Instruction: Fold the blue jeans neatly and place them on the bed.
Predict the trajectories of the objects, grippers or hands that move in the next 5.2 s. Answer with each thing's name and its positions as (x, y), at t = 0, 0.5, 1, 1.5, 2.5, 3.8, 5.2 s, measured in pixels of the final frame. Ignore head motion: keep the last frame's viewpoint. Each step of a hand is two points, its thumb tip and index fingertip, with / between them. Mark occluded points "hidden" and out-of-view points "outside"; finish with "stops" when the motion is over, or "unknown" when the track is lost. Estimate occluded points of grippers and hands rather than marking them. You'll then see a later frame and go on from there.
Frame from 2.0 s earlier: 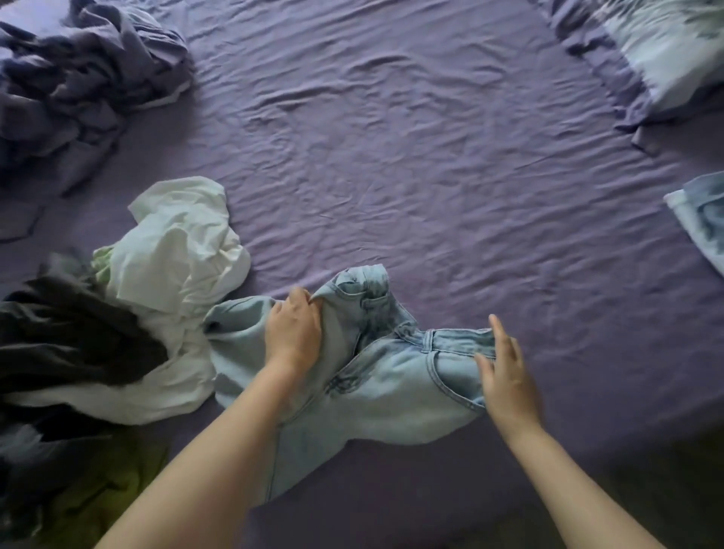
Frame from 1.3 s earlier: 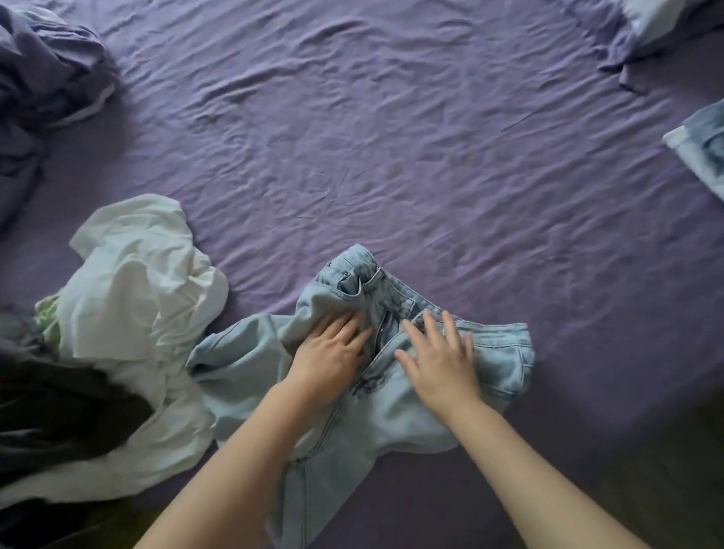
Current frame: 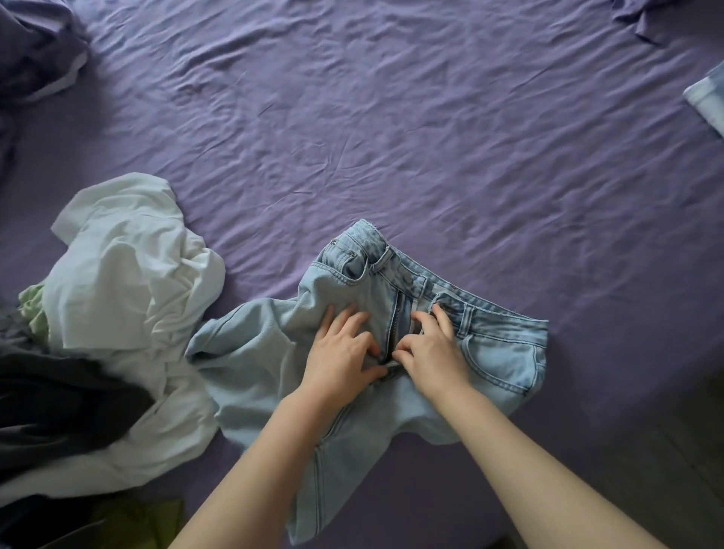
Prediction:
light blue jeans: (356, 391) (359, 397) (363, 386) (366, 379) (364, 373) (367, 366) (438, 514)
left hand: (388, 366)/(373, 351) (388, 350)/(384, 348) (407, 330)/(412, 316) (406, 336)/(410, 327) (417, 314)/(424, 309) (433, 292)/(436, 289) (453, 270)/(441, 338)
right hand: (391, 345)/(394, 346) (403, 331)/(410, 327) (413, 331)/(433, 301) (408, 340)/(434, 336) (378, 368)/(434, 323) (396, 347)/(454, 302) (475, 345)/(460, 322)

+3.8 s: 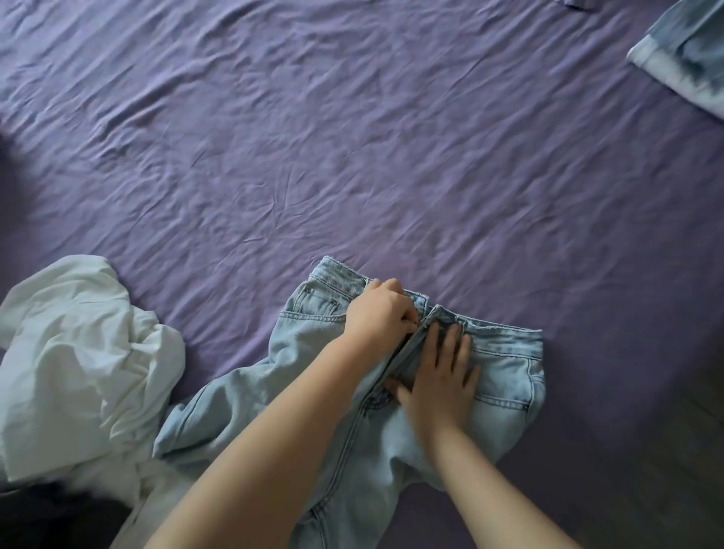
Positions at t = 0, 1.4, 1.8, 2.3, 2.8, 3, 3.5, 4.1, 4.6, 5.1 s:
light blue jeans: (356, 419) outside hidden hidden hidden hidden hidden hidden hidden hidden
left hand: (412, 321)/(415, 317) (371, 412)/(371, 523) unknown
right hand: (385, 387)/(437, 326) outside/(381, 526) unknown

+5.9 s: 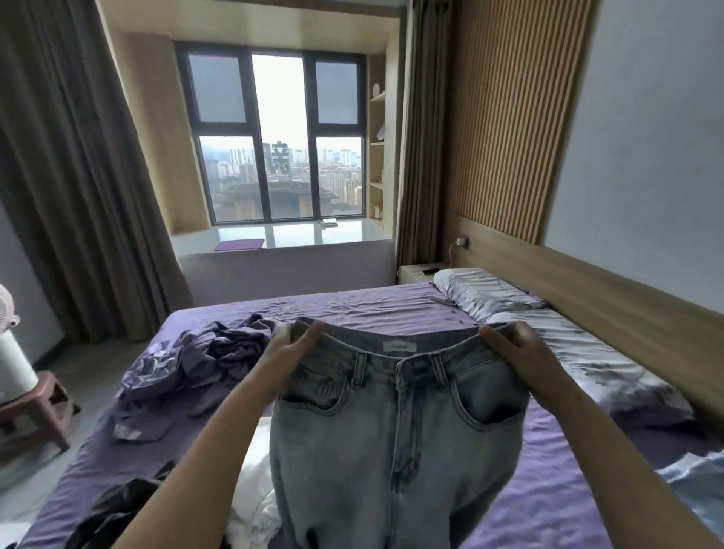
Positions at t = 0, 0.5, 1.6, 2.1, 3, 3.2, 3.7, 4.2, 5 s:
light blue jeans: (402, 458) (426, 392) (416, 438) (407, 472) (415, 373) (407, 397) (384, 481) (401, 449) (455, 547)
left hand: (324, 330)/(312, 334) (330, 250)/(311, 248) (377, 337)/(375, 345) (390, 382)/(380, 386) (326, 215)/(329, 200) (415, 233)/(394, 170) (358, 390)/(339, 356) (316, 350)/(301, 324) (321, 527)/(269, 528)
right hand: (474, 329)/(487, 338) (485, 257)/(482, 262) (395, 353)/(401, 334) (392, 414)/(374, 391) (411, 257)/(415, 251) (380, 299)/(385, 296) (381, 444)/(367, 407) (416, 407)/(415, 404) (417, 462)/(432, 458)

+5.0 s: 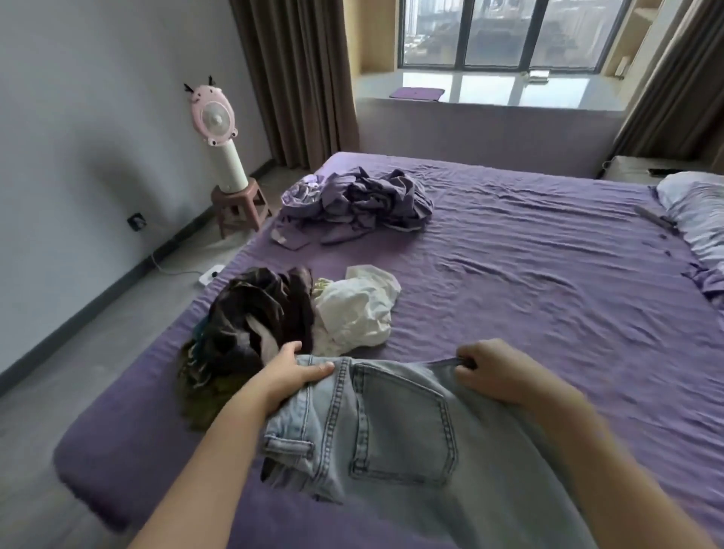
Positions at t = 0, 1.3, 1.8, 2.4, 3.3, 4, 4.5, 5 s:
light blue jeans: (452, 458) (376, 478) (401, 485) (426, 499) (415, 475) (446, 475) (471, 481) (452, 469)
left hand: (335, 364)/(305, 342) (339, 452)/(346, 432) (377, 437)/(384, 433) (404, 412)/(406, 411) (506, 504)/(509, 493) (559, 454)/(554, 428) (574, 488)/(567, 472) (548, 502)/(531, 501)
right hand: (456, 367)/(474, 372) (387, 422)/(387, 415) (433, 446)/(438, 427) (516, 461)/(503, 441) (561, 498)/(580, 475) (584, 459)/(602, 439) (595, 486)/(623, 461) (562, 525)/(561, 509)

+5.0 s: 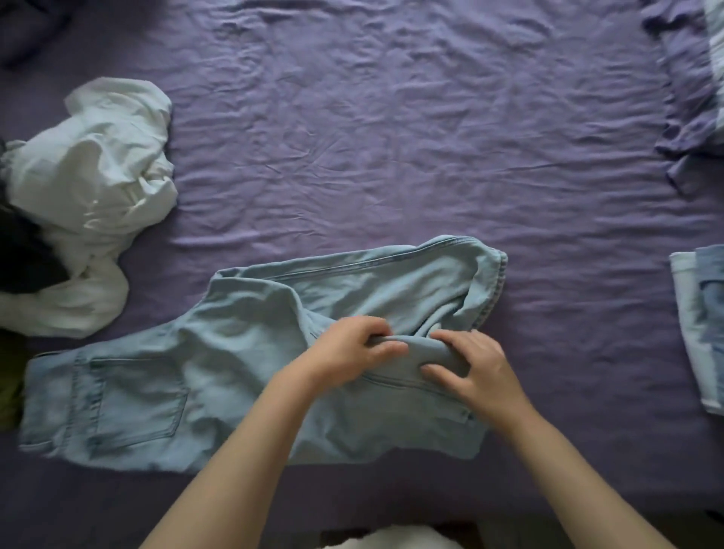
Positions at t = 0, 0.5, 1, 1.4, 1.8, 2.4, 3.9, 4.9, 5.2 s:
light blue jeans: (271, 368) (255, 367) (251, 369) (256, 374) (289, 371) (323, 360) (292, 372) (230, 379) (252, 377)
left hand: (405, 345)/(385, 352) (211, 285)/(201, 266) (377, 385)/(376, 335) (421, 360)/(415, 359) (494, 431)/(491, 391) (497, 251)/(480, 226) (255, 347)/(260, 310) (394, 385)/(397, 305) (399, 293)/(406, 292)
right hand: (423, 366)/(427, 337) (344, 343)/(348, 318) (387, 352)/(444, 311) (468, 318)/(496, 315) (514, 351)/(524, 324) (511, 366)/(520, 367) (324, 340)/(328, 322) (424, 291)/(403, 273) (450, 287)/(442, 286)

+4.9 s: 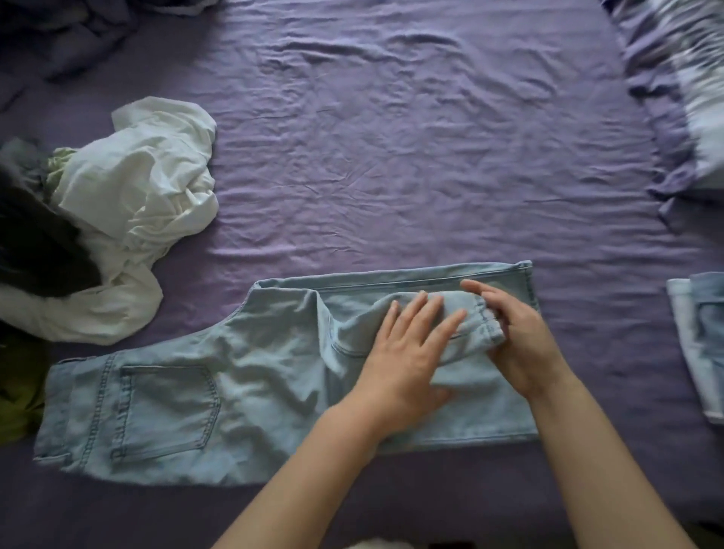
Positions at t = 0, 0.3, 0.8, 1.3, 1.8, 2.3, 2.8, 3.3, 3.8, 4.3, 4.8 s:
light blue jeans: (294, 379) (322, 375) (372, 361) (368, 360) (352, 367) (348, 359) (334, 367) (340, 373) (312, 375) (292, 365) (286, 369)
left hand: (450, 386)/(458, 310) (457, 300)/(461, 300) (514, 267)/(488, 285) (481, 283)/(472, 276) (386, 285)/(372, 288) (393, 297)/(395, 274) (476, 383)/(457, 321) (383, 392)/(358, 347) (249, 331)/(227, 301) (260, 357)/(237, 314) (247, 353)/(226, 310)
right hand: (479, 299)/(458, 282) (503, 296)/(497, 294) (580, 291)/(564, 313) (532, 313)/(542, 296) (518, 270)/(518, 266) (510, 281)/(525, 248) (503, 410)/(496, 337) (411, 381)/(406, 335) (275, 301)/(273, 278) (249, 276)/(253, 270) (236, 327)/(244, 289)

